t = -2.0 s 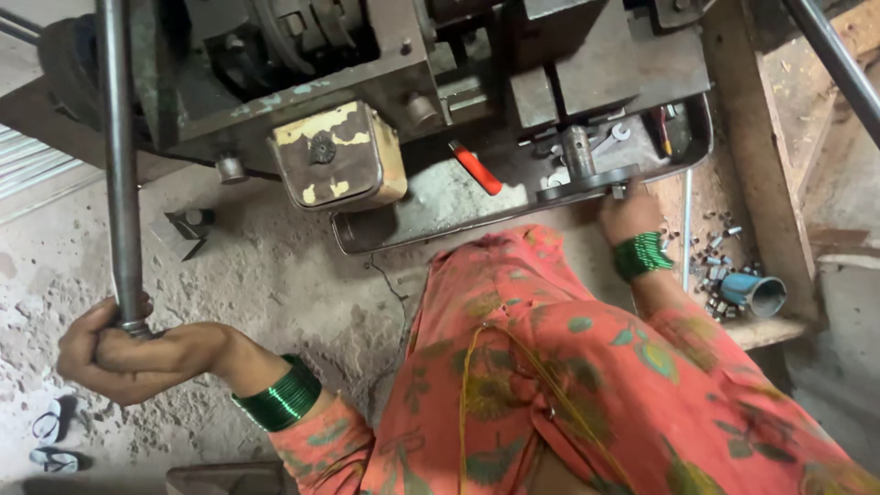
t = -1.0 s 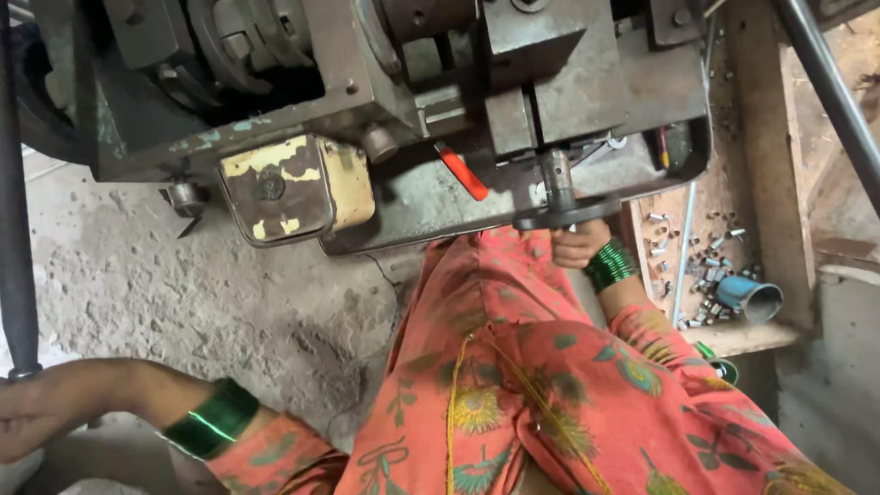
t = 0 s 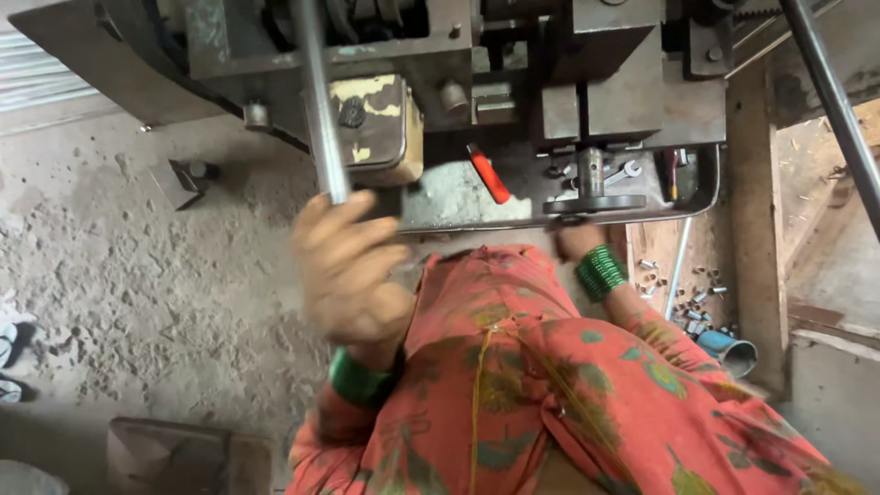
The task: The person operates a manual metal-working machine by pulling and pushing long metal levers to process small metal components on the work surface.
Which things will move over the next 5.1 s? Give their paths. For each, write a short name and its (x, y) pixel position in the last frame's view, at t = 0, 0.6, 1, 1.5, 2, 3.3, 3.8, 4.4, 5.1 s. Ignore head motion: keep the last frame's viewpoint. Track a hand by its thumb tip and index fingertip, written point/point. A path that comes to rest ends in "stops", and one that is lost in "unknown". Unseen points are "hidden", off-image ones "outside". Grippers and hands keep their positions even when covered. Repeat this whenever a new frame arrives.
long steel lever: (316, 89) (195, 106) (176, 110) (131, 134) (141, 157) hidden (80, 161) (92, 176) (99, 160)
steel handwheel with crank handle: (594, 203) (595, 202) (597, 221) (591, 229) (600, 227) (589, 181) (607, 168) (597, 179) (583, 209)
left hand: (355, 272)/(385, 253) (177, 264)/(188, 243) (124, 260)/(129, 233) (63, 269)/(61, 243) (91, 255)/(83, 228) unknown
right hand: (553, 225)/(565, 229) (549, 232)/(555, 190) (575, 238)/(574, 252) (635, 229)/(594, 253) (554, 237)/(522, 250) (550, 201)/(548, 206) (564, 192)/(567, 156) (540, 221)/(528, 214) (570, 226)/(562, 214)

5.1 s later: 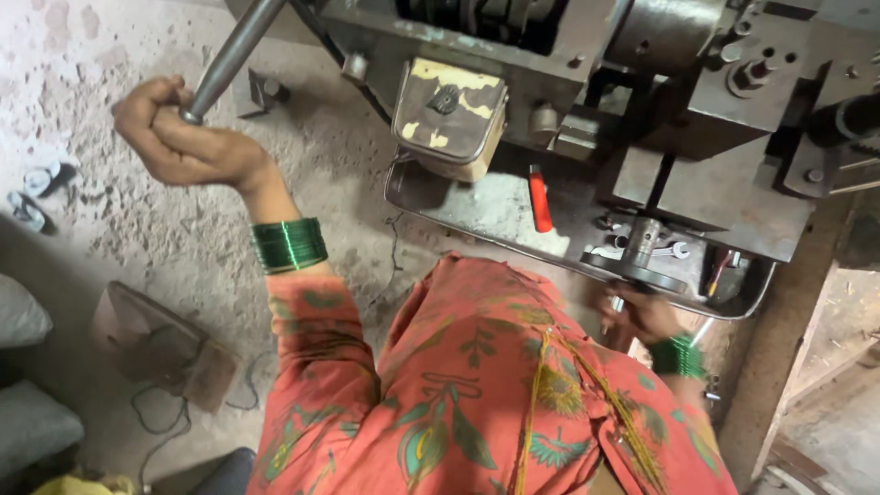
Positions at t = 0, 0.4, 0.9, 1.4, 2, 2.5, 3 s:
long steel lever: (236, 48) (221, 78) (218, 103) (230, 99) (243, 94) (250, 99) (257, 105)
steel handwheel with crank handle: (633, 272) (631, 279) (644, 282) (648, 254) (647, 250) (652, 257) (665, 265)
left hand: (154, 113)/(163, 90) (160, 105)/(172, 86) (162, 124)/(165, 101) (197, 112)/(219, 124) (195, 114)/(202, 106) (203, 112)/(221, 113) (205, 122)/(212, 115)
right hand: (615, 284)/(608, 270) (644, 287)/(602, 294) (574, 275)/(548, 279) (575, 243)/(559, 255) (643, 272)/(619, 270) (581, 252)/(567, 257) (648, 273)/(635, 278)

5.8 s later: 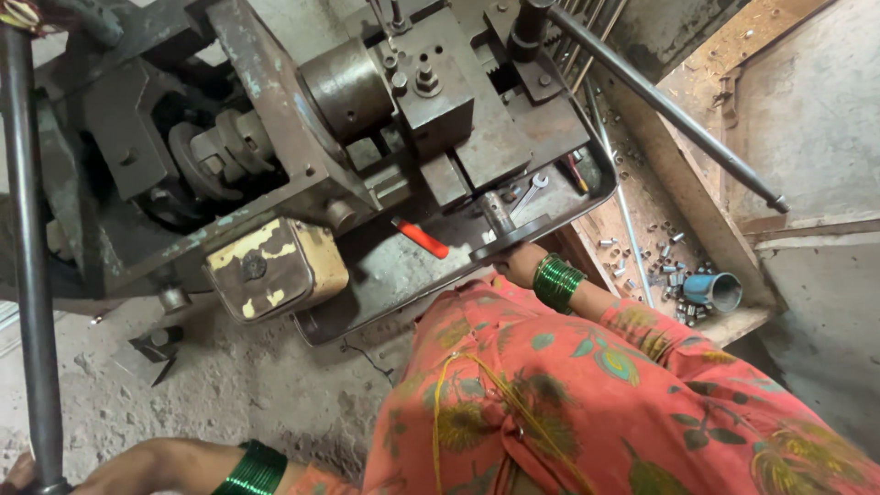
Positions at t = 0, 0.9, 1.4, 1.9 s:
long steel lever: (29, 234) (56, 335) (39, 382) (19, 370)
steel handwheel with crank handle: (510, 238) (536, 246) (522, 250) (534, 261)
left hand: outside/(43, 473) outside outside outside
right hand: (489, 267)/(479, 260) (515, 261)/(522, 266) (541, 213)/(526, 277) (496, 243)/(505, 271)

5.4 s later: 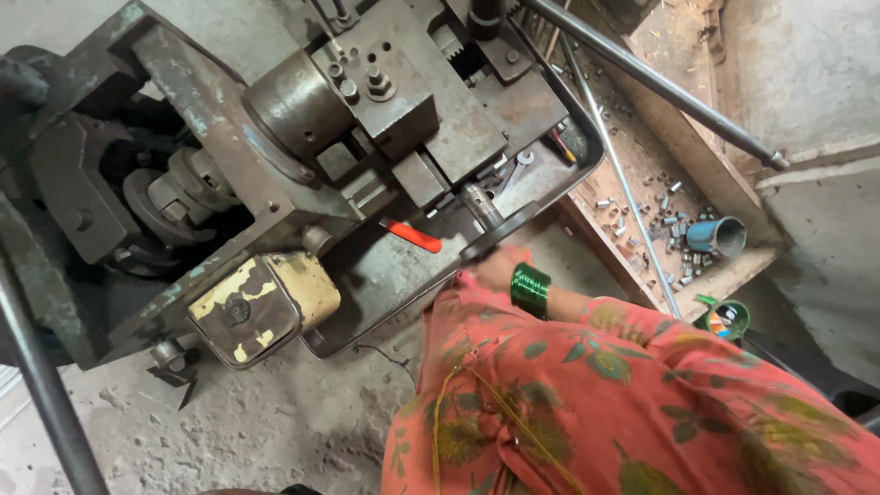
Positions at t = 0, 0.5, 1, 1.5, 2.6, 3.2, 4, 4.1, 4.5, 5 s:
long steel lever: hidden hidden outside (22, 360) (50, 372) (147, 385) (38, 450) (35, 446) (32, 424) (40, 430)
steel handwheel with crank handle: (498, 231) (493, 233) (489, 234) (506, 217) (529, 235) (524, 219) (520, 202) (518, 204) (519, 214) (508, 228)
right hand: (482, 257)/(485, 259) (474, 284)/(472, 270) (504, 261)/(493, 247) (522, 246)/(520, 227) (490, 229)/(504, 261) (490, 242)/(493, 260) (522, 213)/(531, 200) (486, 234)/(492, 241) (540, 164)/(530, 224) (467, 227)/(465, 265)

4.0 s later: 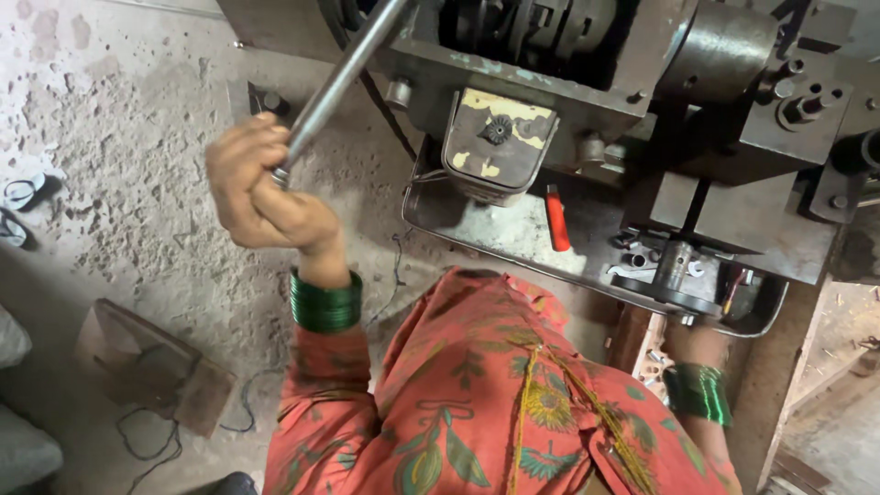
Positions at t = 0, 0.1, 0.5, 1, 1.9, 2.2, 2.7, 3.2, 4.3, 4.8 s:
long steel lever: (341, 77) (335, 71) (341, 53) (327, 62) (576, 142) (516, 126) (335, 69) (325, 65) (316, 66) (336, 48)
steel handwheel with crank handle: (665, 296) (667, 296) (671, 305) (666, 305) (663, 295) (668, 304) (672, 304) (669, 304) (669, 308) (657, 318)
left hand: (260, 165)/(280, 151) (250, 153)/(268, 139) (245, 146)/(254, 125) (238, 151)/(243, 137) (601, 309)/(629, 311) (491, 276)/(512, 276) (256, 144)/(283, 128) (232, 156)/(240, 129) (215, 160)/(227, 133) (223, 146)/(235, 122)
right hand: (662, 305)/(672, 303) (619, 288)/(609, 296) (732, 292)/(675, 320) (626, 271)/(604, 293) (685, 313)/(728, 300) (611, 308)/(630, 282) (686, 338)/(687, 321) (677, 333)/(687, 314) (708, 322)/(659, 321) (660, 287)/(630, 300)

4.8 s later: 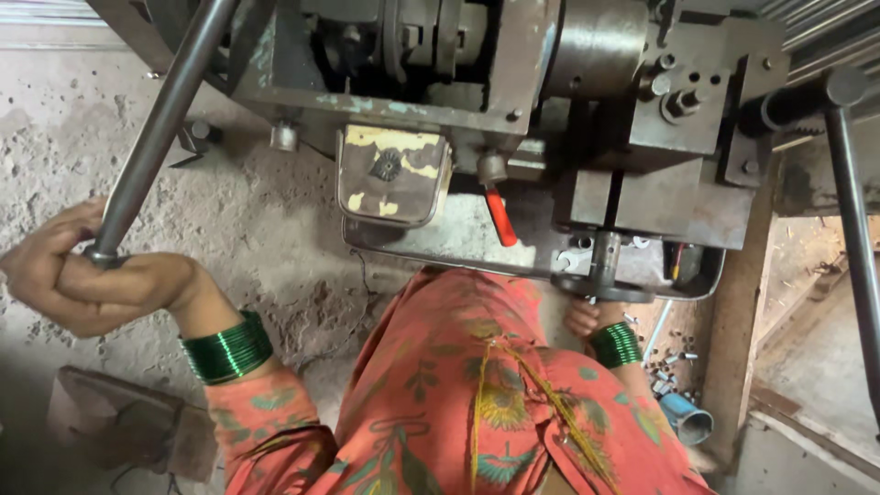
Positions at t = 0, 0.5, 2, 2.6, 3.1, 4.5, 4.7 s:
long steel lever: (165, 117) (152, 95) (183, 150) (341, 194) (155, 164) (291, 208) (402, 233)
steel handwheel with crank handle: (601, 289) (600, 283) (601, 265) (604, 272) (612, 271) (603, 266) (594, 271)
left hand: (58, 261)/(66, 231) (34, 259)/(37, 227) (111, 269)/(126, 238) (403, 375)/(425, 368) (110, 267)/(120, 239) (279, 347)/(311, 319) (450, 359)/(485, 342)
right hand: (600, 256)/(572, 276) (542, 276)/(531, 294) (642, 261)/(607, 282) (612, 285)/(655, 260) (597, 254)/(567, 277) (565, 265)/(559, 280) (599, 282)/(617, 272)

